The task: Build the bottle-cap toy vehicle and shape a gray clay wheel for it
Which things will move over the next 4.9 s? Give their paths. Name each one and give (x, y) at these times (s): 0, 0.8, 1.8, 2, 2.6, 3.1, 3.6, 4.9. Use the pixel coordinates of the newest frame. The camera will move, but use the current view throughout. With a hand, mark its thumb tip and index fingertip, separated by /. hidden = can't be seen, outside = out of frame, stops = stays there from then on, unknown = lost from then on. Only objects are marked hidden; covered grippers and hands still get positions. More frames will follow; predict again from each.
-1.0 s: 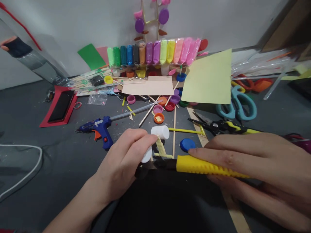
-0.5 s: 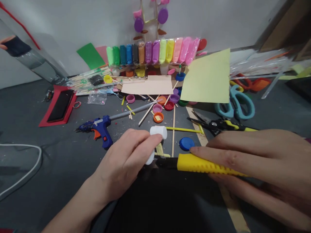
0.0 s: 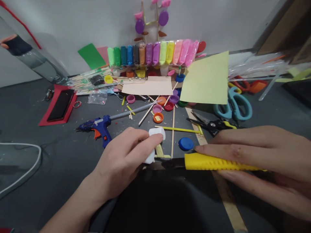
bottle-cap toy vehicle: (156, 150) (140, 140) (133, 142) (132, 142) (133, 141) (134, 141) (132, 140) (132, 147)
yellow utility knife: (207, 162) (204, 131) (188, 147) (191, 147) (194, 146) (188, 145) (187, 145) (192, 148)
left hand: (146, 148)/(160, 137) (135, 138)/(139, 125) (130, 143)/(131, 134) (132, 143)/(132, 136) (131, 142)/(133, 136) (131, 144)/(133, 137) (134, 144)/(131, 135) (148, 139)/(134, 134)
right hand: (220, 159)/(195, 150) (207, 134)/(194, 129) (196, 156)/(179, 144) (201, 155)/(182, 143) (200, 154)/(181, 142) (198, 152)/(177, 143) (197, 151)/(177, 141) (204, 152)/(189, 155)

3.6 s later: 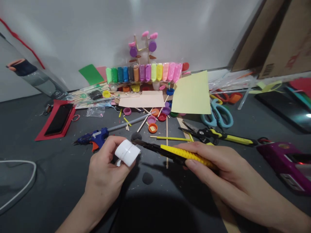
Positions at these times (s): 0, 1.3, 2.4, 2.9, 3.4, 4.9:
bottle-cap toy vehicle: (129, 151) (128, 158) (131, 160) (130, 158) (122, 168) outside
yellow utility knife: (176, 153) (178, 156) (178, 158) (182, 160) (182, 131) hidden
left hand: (130, 155)/(127, 147) (143, 150)/(130, 145) (145, 153)/(134, 146) (144, 150)/(134, 144) (126, 156)/(126, 152) (85, 229)/outside
right hand: (184, 159)/(168, 150) (188, 159)/(178, 162) (196, 165)/(183, 154) (199, 168)/(183, 155) (190, 138)/(186, 131) outside/(129, 190)

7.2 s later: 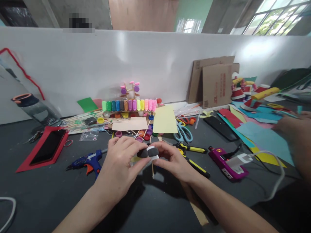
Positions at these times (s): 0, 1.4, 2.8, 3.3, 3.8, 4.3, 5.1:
bottle-cap toy vehicle: (146, 154) (152, 152) (147, 154) (145, 153) (128, 160) stops
yellow utility knife: (201, 170) (201, 170) (201, 170) (201, 170) (201, 170) (201, 170) (160, 153)
left hand: (146, 154)/(148, 150) (143, 148)/(146, 149) (146, 151)/(148, 141) (138, 160)/(138, 151) (127, 164)/(127, 157) (113, 159)/(113, 153) (121, 168)/(119, 165)
right hand: (151, 161)/(149, 151) (152, 160)/(152, 155) (153, 161)/(150, 152) (154, 155)/(148, 143) (154, 150)/(150, 147) (147, 158)/(143, 152) (156, 145)/(156, 138)

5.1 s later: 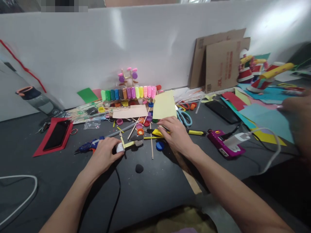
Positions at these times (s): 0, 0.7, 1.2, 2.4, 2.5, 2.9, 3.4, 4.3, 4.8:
bottle-cap toy vehicle: (129, 144) (123, 131) (122, 136) (126, 139) (126, 139) (126, 139) (124, 139) (128, 143) (127, 142)
yellow utility knife: (158, 133) (159, 125) (152, 134) (156, 134) (156, 134) (156, 133) (156, 134) (159, 136) (160, 138)
left hand: (123, 150)/(122, 147) (125, 143)/(124, 142) (124, 147)/(119, 140) (126, 149)/(123, 142) (126, 149)/(122, 142) (126, 149)/(122, 142) (125, 147)/(123, 139) (120, 155)/(123, 135) (120, 152)/(122, 140)
right hand: (155, 129)/(155, 123) (158, 128)/(158, 124) (160, 138)/(152, 134) (161, 139)/(154, 134) (161, 139)/(154, 134) (161, 138)/(155, 134) (162, 138)/(159, 140) (165, 142)/(157, 136) (169, 145)/(159, 134)

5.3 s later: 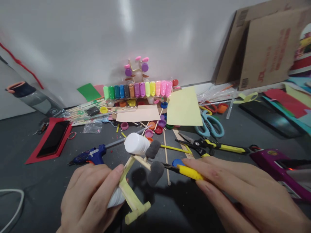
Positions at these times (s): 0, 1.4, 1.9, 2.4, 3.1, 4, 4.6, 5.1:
bottle-cap toy vehicle: (131, 171) (107, 170) (91, 190) (87, 198) (92, 203) (91, 160) (132, 156) (147, 166)
yellow utility knife: (189, 172) (176, 177) (164, 200) (165, 207) (167, 218) (169, 187) (171, 173) (171, 173)
left hand: (121, 185)/(124, 167) (119, 171)/(122, 186) (121, 175)/(117, 197) (124, 180)/(118, 202) (133, 181)/(121, 203) (112, 159)/(109, 169) (119, 165)/(138, 166) (133, 175)/(153, 178)
right hand: (205, 183)/(185, 164) (180, 171)/(171, 182) (174, 194)/(160, 211) unknown

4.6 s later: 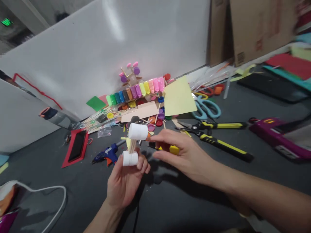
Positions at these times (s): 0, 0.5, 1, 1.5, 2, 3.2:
bottle-cap toy vehicle: (133, 144) (145, 149) (150, 150) (147, 149) stops
left hand: (125, 151)/(139, 150) (136, 157)/(152, 157) (140, 156)/(155, 159) (138, 156)/(151, 158) (137, 155)/(151, 158) (141, 164)/(140, 152)
right hand: (153, 152)/(149, 145) (154, 147)/(154, 135) (154, 146)/(154, 147) (157, 144)/(157, 140) (159, 138)/(164, 140) (184, 113)/(185, 115)

